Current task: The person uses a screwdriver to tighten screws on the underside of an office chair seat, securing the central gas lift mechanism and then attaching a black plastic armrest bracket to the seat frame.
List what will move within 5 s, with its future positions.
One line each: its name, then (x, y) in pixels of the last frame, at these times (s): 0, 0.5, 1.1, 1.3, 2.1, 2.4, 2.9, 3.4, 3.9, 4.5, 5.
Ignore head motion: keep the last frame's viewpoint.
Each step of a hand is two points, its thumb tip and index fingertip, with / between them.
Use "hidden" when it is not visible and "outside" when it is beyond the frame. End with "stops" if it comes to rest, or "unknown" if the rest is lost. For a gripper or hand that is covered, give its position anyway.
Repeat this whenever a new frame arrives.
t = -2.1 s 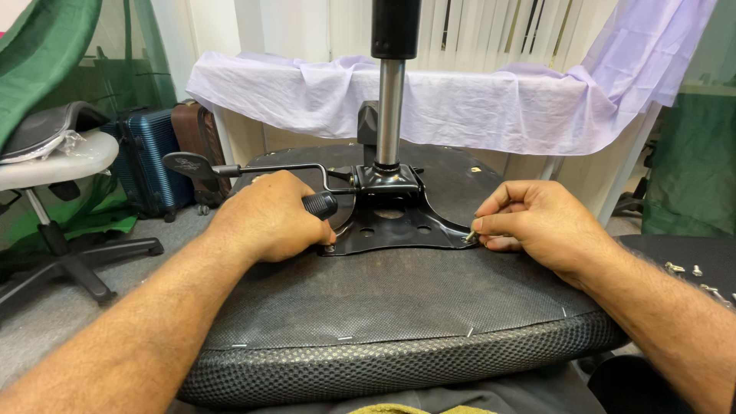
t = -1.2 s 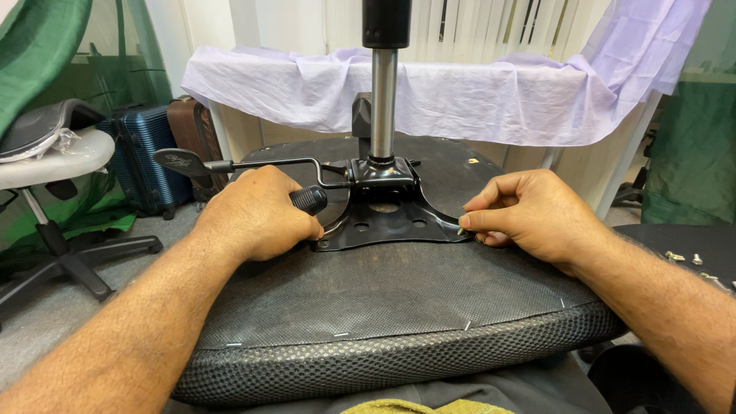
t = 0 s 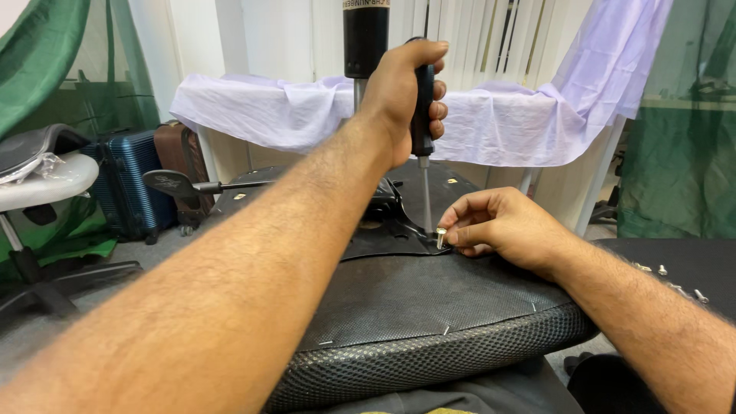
black-handled screwdriver: (422, 140) (431, 136) (443, 136) (439, 137) (440, 139) (435, 139) (442, 139) stops
left hand: (444, 39)/(442, 64) (439, 37)/(438, 61) (450, 24)/(456, 63) (437, 46)/(450, 64) (432, 46)/(449, 64) (425, 42)/(439, 60) (440, 47)/(463, 73) (440, 45)/(455, 63) (444, 62)/(449, 61) (454, 66)/(446, 60) (461, 69)/(440, 56)
right hand: (452, 237)/(446, 231) (450, 241)/(446, 234) (443, 218)/(430, 223) (437, 219)/(434, 233) (428, 228)/(430, 230) (427, 228)/(424, 218) (447, 158)/(430, 159) (459, 130)/(437, 134) (466, 127)/(437, 132) (469, 127)/(441, 132) (456, 138)/(442, 132)

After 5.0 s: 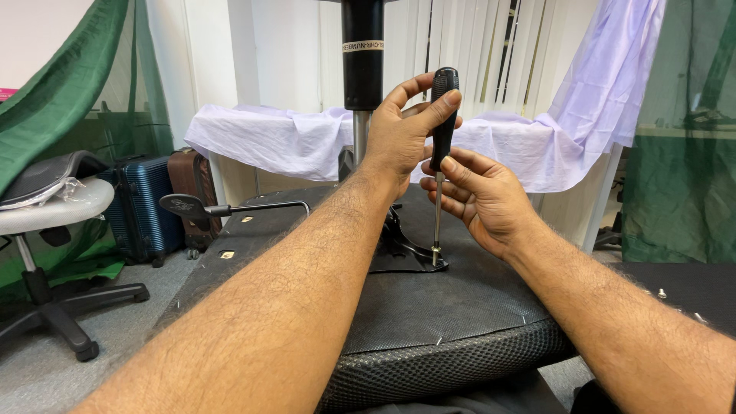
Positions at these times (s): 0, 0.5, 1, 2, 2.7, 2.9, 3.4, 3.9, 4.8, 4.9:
left hand: (453, 97)/(435, 83) (456, 97)/(433, 78) (450, 100)/(437, 72) (448, 92)/(412, 51) (452, 90)/(439, 59) (452, 89)/(431, 52) (449, 87)/(437, 55) stops
right hand: (451, 159)/(438, 153) (454, 159)/(438, 151) (457, 152)/(436, 156) (451, 161)/(435, 156) (455, 155)/(433, 161) (454, 157)/(434, 162) (455, 156)/(431, 159) (462, 151)/(433, 155) (464, 151)/(436, 152) (460, 155)/(433, 157)

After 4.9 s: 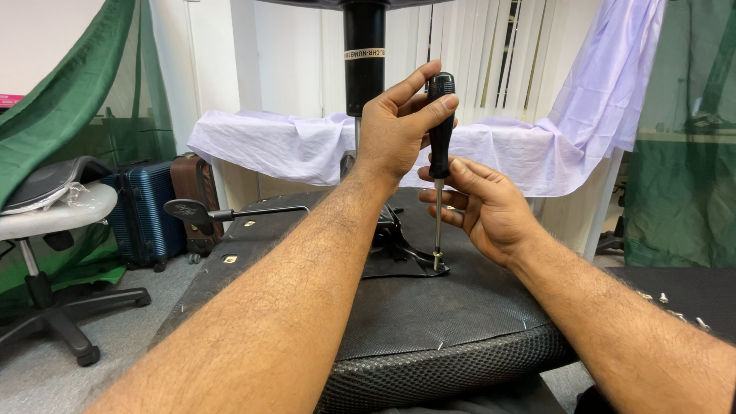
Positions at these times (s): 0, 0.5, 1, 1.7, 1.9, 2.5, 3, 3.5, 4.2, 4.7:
left hand: (452, 102)/(437, 65) (449, 105)/(436, 62) (455, 101)/(431, 58) (450, 100)/(436, 61) (452, 103)/(441, 63) (450, 88)/(438, 51) (457, 95)/(448, 59) (455, 115)/(433, 61) (461, 118)/(436, 69) (455, 119)/(435, 74)

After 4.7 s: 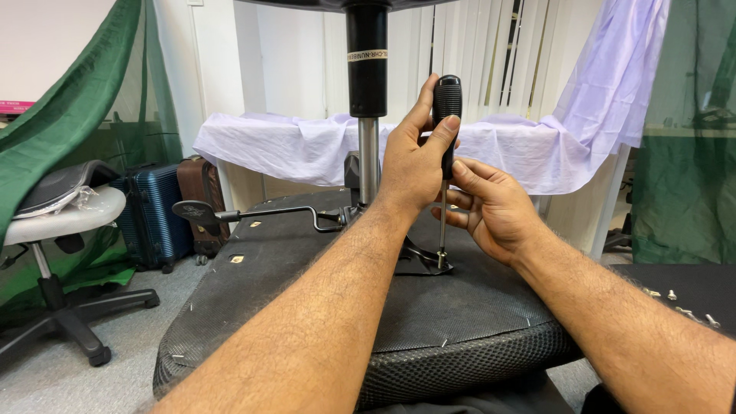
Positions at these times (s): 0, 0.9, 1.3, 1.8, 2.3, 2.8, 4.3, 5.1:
left hand: (457, 119)/(437, 75) (454, 109)/(451, 69) (465, 107)/(451, 70) (462, 109)/(443, 68) (456, 106)/(444, 64) (459, 107)/(441, 65) (461, 113)/(440, 66) (464, 118)/(446, 73)

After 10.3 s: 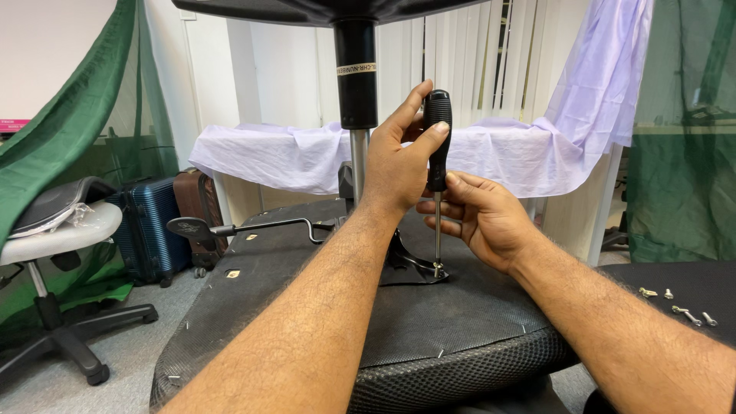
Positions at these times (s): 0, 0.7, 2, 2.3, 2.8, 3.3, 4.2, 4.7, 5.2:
left hand: (445, 126)/(432, 83) (451, 127)/(434, 86) (456, 130)/(434, 84) (436, 127)/(426, 81) (448, 124)/(429, 80) (450, 125)/(434, 84) (462, 124)/(440, 81) (453, 113)/(434, 78) (445, 111)/(449, 74)

